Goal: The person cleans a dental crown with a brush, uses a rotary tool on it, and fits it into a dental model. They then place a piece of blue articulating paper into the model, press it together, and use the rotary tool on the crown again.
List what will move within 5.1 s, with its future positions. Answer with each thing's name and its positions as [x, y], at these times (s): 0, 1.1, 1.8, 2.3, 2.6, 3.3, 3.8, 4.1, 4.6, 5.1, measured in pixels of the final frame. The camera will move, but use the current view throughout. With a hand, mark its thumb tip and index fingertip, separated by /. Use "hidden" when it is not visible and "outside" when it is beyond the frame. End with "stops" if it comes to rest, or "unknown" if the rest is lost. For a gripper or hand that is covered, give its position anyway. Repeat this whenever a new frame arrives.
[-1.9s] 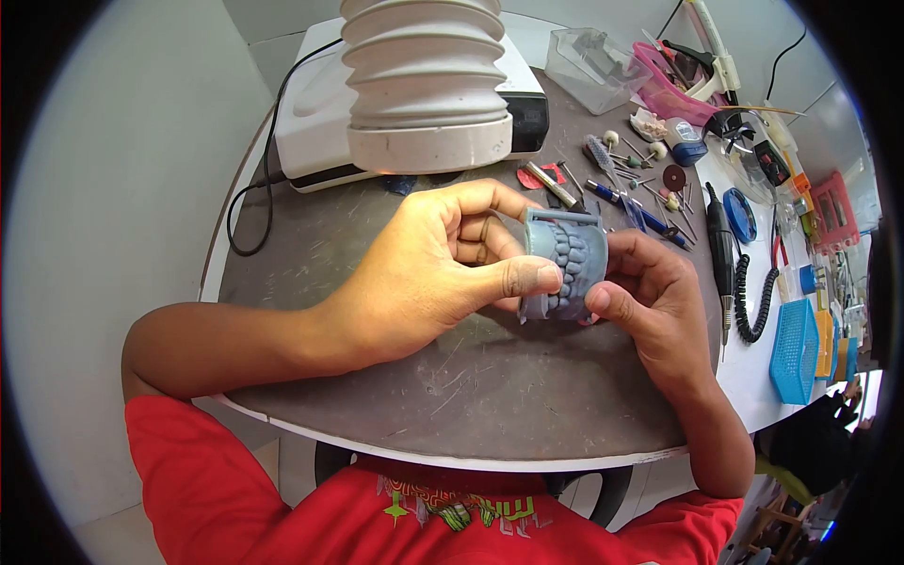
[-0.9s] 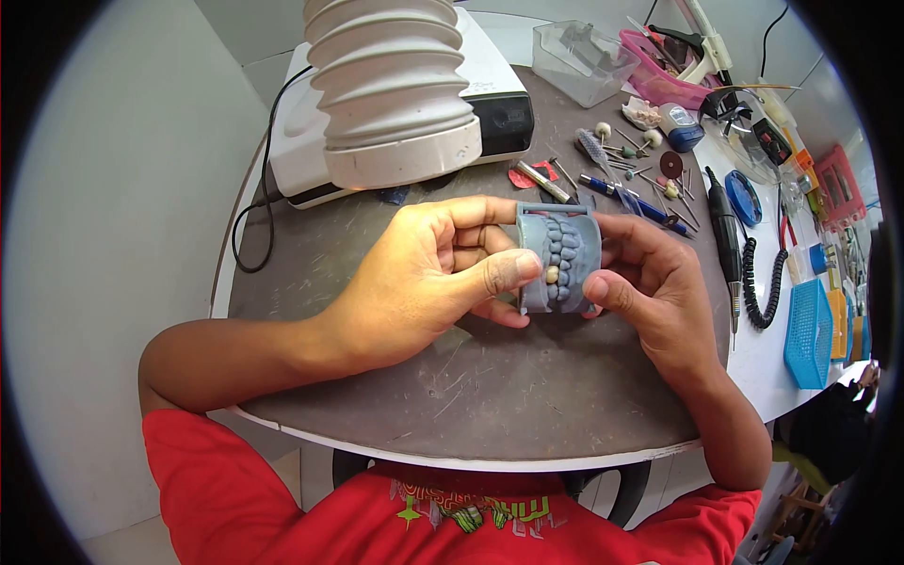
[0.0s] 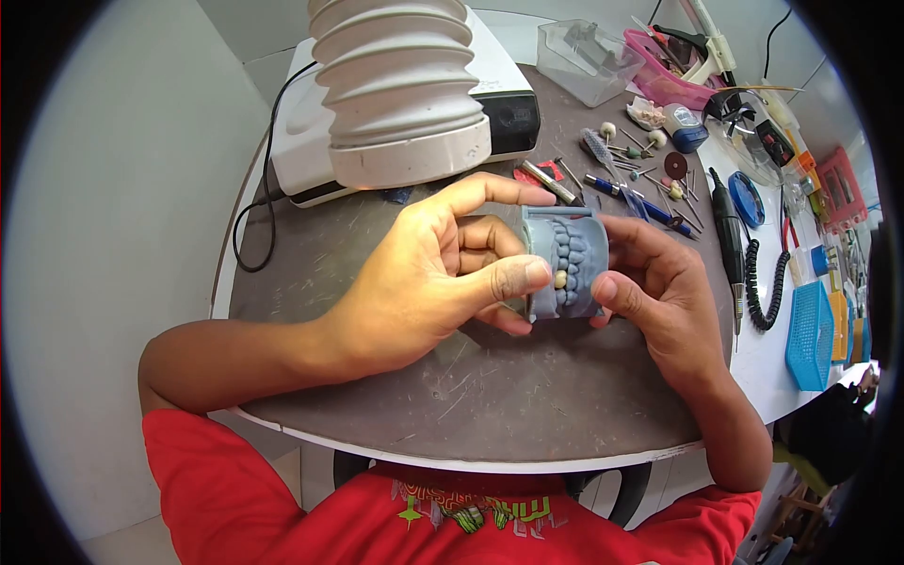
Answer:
gray dental model half with crown: [545, 258] [548, 257] [562, 245] [558, 234] [550, 232] [536, 258] [543, 254] [551, 259] [559, 283] [559, 251]
gray opposing dental model half: [588, 261] [593, 257] [604, 256] [592, 243] [576, 247] [568, 259] [590, 265] [601, 270] [612, 286] [612, 217]
left hand: [543, 267]/[544, 204] [545, 287]/[553, 191] [527, 275]/[544, 195] [588, 313]/[553, 182] [598, 304]/[554, 195] [552, 209]/[590, 212] [528, 191]/[602, 223] [539, 188]/[618, 232] [559, 234]/[630, 250] [593, 248]/[594, 192]
right hand: [590, 277]/[577, 225] [589, 294]/[592, 219] [581, 305]/[620, 235] [574, 298]/[618, 232] [568, 298]/[598, 237] [564, 367]/[653, 172] [552, 337]/[637, 190] [553, 339]/[645, 203] [554, 351]/[651, 228] [535, 360]/[607, 233]

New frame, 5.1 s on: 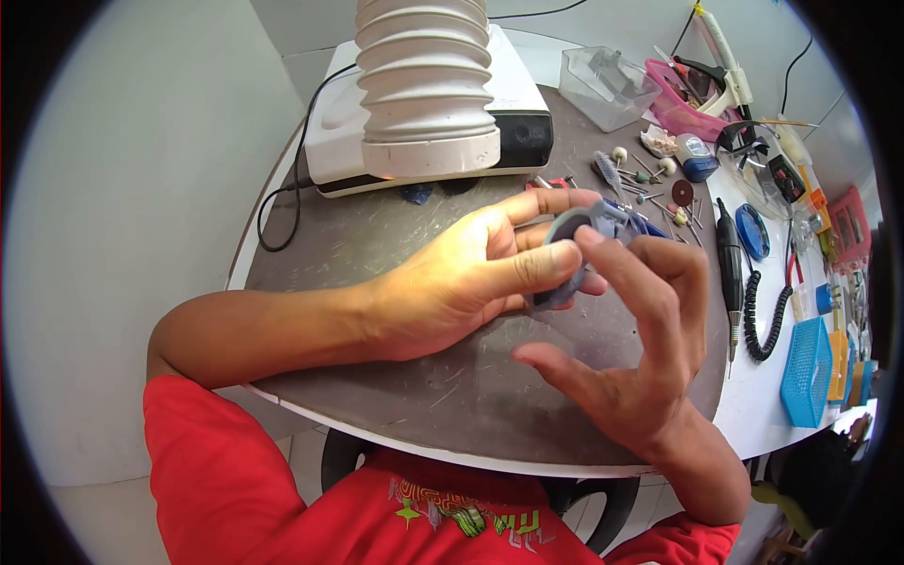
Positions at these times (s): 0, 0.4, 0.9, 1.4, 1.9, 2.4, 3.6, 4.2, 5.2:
gray dental model half with crown: [555, 254] [555, 248] [539, 242] [541, 246] [542, 247] [541, 249] [542, 251] [543, 255] [538, 259]
gray opposing dental model half: [605, 226] [583, 246] [579, 242] [588, 245] [587, 248] [588, 250] [588, 251] [590, 256] [580, 264]
left hand: [581, 248]/[595, 207] [545, 242]/[558, 204] [525, 248]/[527, 205] [536, 266]/[530, 216] [532, 267]/[528, 214] [530, 273]/[528, 216] [531, 280]/[531, 218] [530, 280]/[528, 219] [530, 248]/[521, 240]
right hand: [526, 354]/[598, 238] [573, 309]/[594, 227] [580, 296]/[601, 236] [586, 280]/[604, 213] [585, 280]/[601, 213] [585, 287]/[603, 218] [585, 291]/[603, 216] [586, 286]/[596, 221] [596, 257]/[582, 237]

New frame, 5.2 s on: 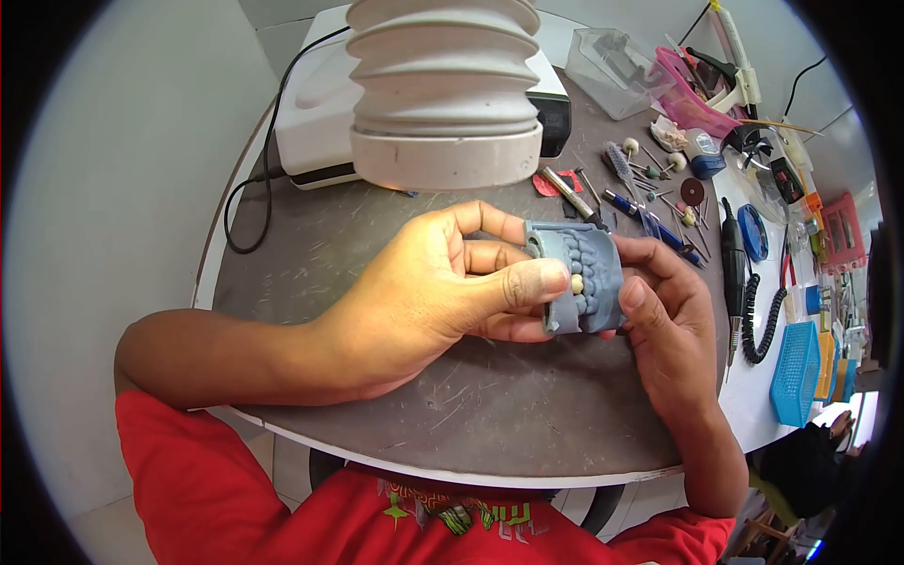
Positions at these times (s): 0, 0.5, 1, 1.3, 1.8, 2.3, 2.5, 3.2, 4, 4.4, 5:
gray dental model half with crown: [559, 275] [559, 276] [572, 261] [574, 260] [563, 261] [555, 262] [555, 261] [571, 259] [573, 262] [558, 283] [560, 301]
gray opposing dental model half: [600, 277] [600, 278] [621, 264] [626, 265] [642, 262] [641, 262] [640, 262] [631, 268] [619, 267] [601, 272] [572, 273]
left hand: [556, 266]/[537, 248] [553, 265]/[537, 250] [555, 300]/[548, 213] [550, 308]/[553, 210] [552, 273]/[556, 205] [547, 252]/[558, 208] [547, 254]/[559, 209] [549, 285]/[553, 208] [555, 299]/[544, 210] [562, 333]/[556, 209] [542, 313]/[589, 224]
right hand: [624, 276]/[599, 243] [624, 276]/[599, 245] [615, 304]/[629, 216] [618, 309]/[636, 216] [645, 299]/[654, 213] [653, 298]/[650, 215] [654, 301]/[648, 217] [627, 310]/[651, 218] [606, 314]/[636, 222] [583, 332]/[616, 234] [590, 329]/[585, 275]

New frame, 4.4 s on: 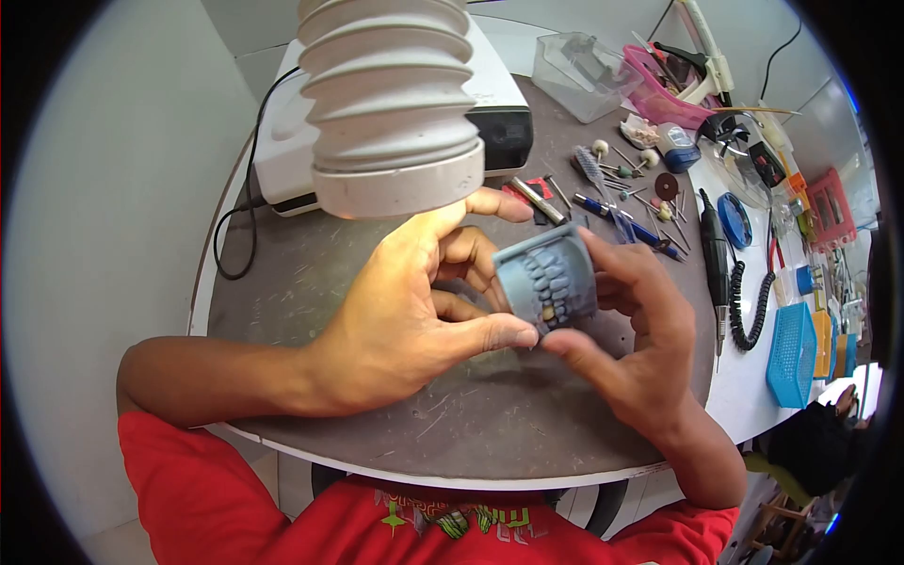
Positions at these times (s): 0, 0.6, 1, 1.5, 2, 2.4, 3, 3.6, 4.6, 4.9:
gray dental model half with crown: [524, 290] [528, 307] [539, 337] [540, 341] [537, 345] [543, 343] [538, 344] [546, 342] [527, 329] [522, 329]
gray opposing dental model half: [568, 275] [539, 279] [545, 312] [550, 316] [550, 318] [553, 318] [550, 319] [555, 317] [549, 298] [548, 299]
blue and red articulating paper: [527, 191] [527, 191] [527, 191] [527, 191] [527, 191] [528, 194] [642, 187] [564, 388] [551, 362] [549, 358]
thin dark-tipped rotary bur: [559, 192] [559, 192] [559, 192] [565, 183] [570, 173] hidden hidden hidden hidden hidden
left hand: [531, 337]/[519, 219] [513, 320]/[550, 231] [506, 322]/[541, 282] [511, 332]/[581, 305] [510, 333]/[576, 298] [509, 333]/[572, 300] [509, 329]/[572, 295] [510, 327]/[570, 297] [516, 309]/[558, 275] [518, 307]/[559, 273]
right hand: [556, 335]/[580, 237] [566, 332]/[549, 280] [591, 327]/[588, 293] [558, 179]/[542, 170] [600, 170]/[601, 156] [565, 190]/[553, 178] [652, 217]/[644, 189] [565, 383]/[559, 360] [560, 365]/[568, 352] [563, 357]/[582, 346]

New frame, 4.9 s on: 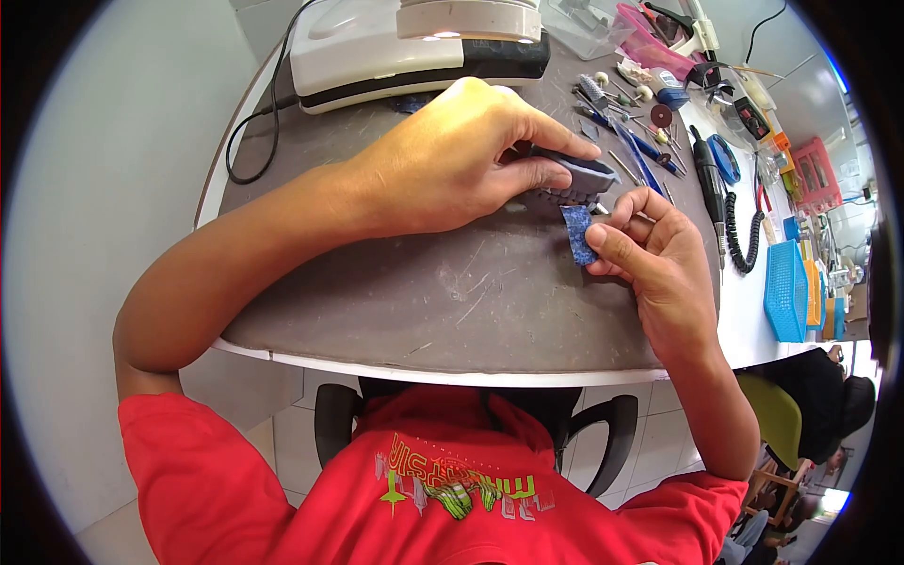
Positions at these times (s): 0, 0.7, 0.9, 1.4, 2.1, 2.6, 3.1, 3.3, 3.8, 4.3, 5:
right hand: [595, 226]/[610, 221] [595, 216]/[611, 213] [594, 215]/[610, 213] [592, 207]/[607, 209] [634, 192]/[635, 209] [616, 203]/[612, 182] [604, 203]/[613, 190] [606, 203]/[611, 190] [603, 205]/[604, 193] [602, 207]/[616, 202] [598, 209]/[615, 202]

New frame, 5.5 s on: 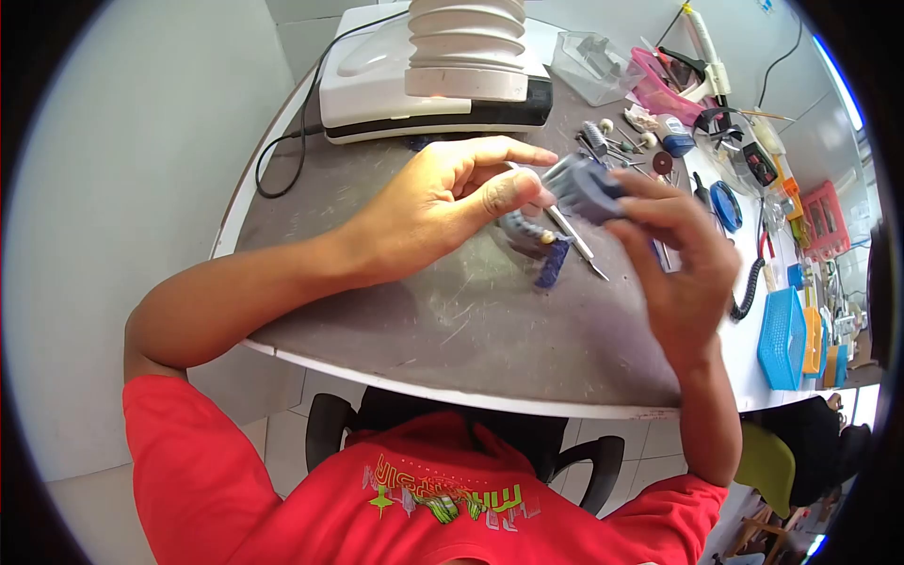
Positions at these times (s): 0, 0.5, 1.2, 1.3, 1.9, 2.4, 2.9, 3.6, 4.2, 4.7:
gray dental model half with crown: [524, 230] [524, 230] [521, 238] [521, 234] [519, 236] [515, 209] [526, 168] [564, 183] stops
gray opposing dental model half: [585, 189] [593, 176] [591, 171] [591, 171] [591, 171] [591, 171] [630, 160] [604, 186] stops
left hand: [535, 181]/[553, 166] [516, 257]/[544, 182] unknown
right hand: [616, 221]/[628, 203] [610, 199]/[618, 175] [564, 254]/[568, 227] [562, 254]/[567, 228] [563, 256]/[565, 229] [640, 190]/[648, 155] [643, 177]/[624, 151] [617, 206]/[605, 173] [611, 217]/[603, 180] [614, 211]/[603, 181]

